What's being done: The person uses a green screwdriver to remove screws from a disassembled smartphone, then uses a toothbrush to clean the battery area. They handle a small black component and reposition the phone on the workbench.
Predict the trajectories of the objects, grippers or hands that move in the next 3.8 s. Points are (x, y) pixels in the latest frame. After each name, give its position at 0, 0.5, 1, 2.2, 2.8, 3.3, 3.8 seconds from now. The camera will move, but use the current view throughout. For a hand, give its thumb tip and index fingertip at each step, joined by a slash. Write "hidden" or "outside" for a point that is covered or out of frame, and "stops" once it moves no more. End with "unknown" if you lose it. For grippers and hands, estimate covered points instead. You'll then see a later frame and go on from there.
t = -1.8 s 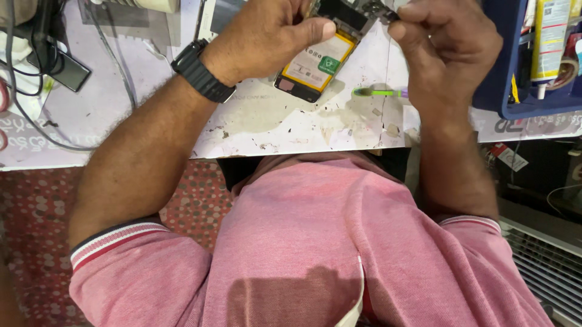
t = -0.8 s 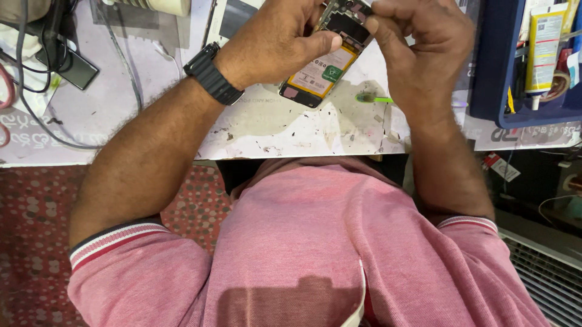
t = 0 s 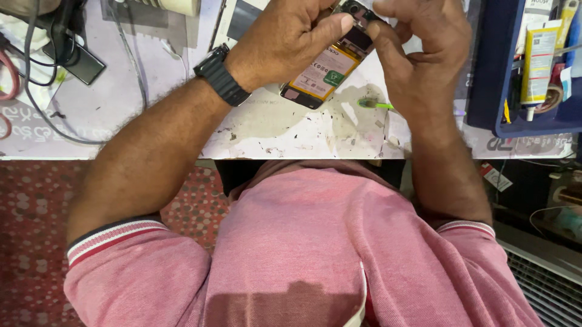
left hand: (344, 19)/(352, 24) (352, 33)/(350, 33) (344, 50)/(346, 40) (339, 46)/(337, 29) (339, 43)/(336, 28) (345, 38)/(333, 34) (340, 28)/(330, 38)
right hand: (372, 24)/(381, 13) (370, 20)/(376, 6) (369, 25)/(374, 12) (357, 29)/(366, 13) (357, 29)/(362, 13) (356, 38)/(355, 20) (359, 65)/(363, 30)

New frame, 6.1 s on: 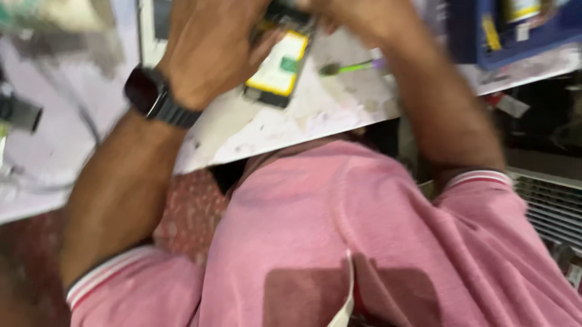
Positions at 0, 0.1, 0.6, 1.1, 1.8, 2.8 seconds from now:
left hand: (279, 35)/(264, 12) (274, 40)/(263, 12) stops
right hand: (307, 0)/(311, 15) (287, 2)/(286, 5) (288, 10)/(295, 5) (291, 12)/(295, 3) (311, 29)/(289, 10) (331, 45)/(303, 8)

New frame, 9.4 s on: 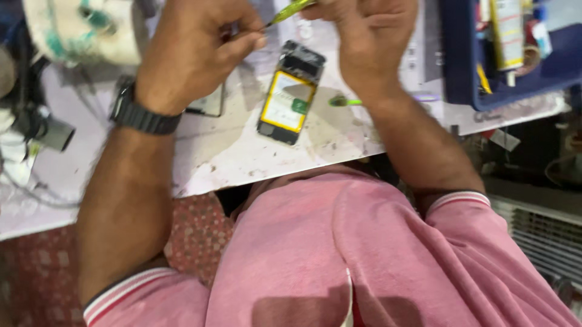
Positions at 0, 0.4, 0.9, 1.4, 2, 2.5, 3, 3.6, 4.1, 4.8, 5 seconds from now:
green precision screwdriver: (295, 7) (310, 4) (312, 8) (323, 11) (323, 15) (326, 14) (347, 40) (361, 36) (358, 35) (354, 32) (353, 32)
left hand: (257, 41)/(253, 36) (257, 41)/(249, 33) (258, 39)/(246, 37) (269, 40)/(262, 37) (277, 38)/(262, 37) (274, 36)/(263, 37) unknown
right hand: outside (325, 3)/outside (331, 5)/outside (348, 6)/outside (348, 12)/outside (350, 13)/outside (370, 41)/(409, 15) (362, 42)/(390, 15) (352, 38)/(376, 17) (344, 34)/(368, 12) (346, 33)/(365, 16)

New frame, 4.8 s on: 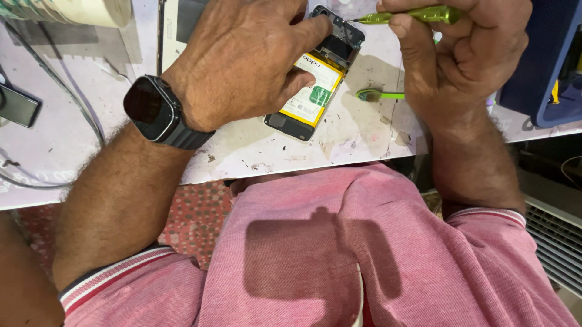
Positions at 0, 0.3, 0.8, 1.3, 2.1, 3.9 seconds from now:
green precision screwdriver: (409, 16) (408, 16) (389, 20) (372, 26) (370, 27) hidden
right hand: (395, 16)/outside (398, 14)/outside (377, 27)/outside (374, 14)/(392, 12) (379, 19)/outside unknown

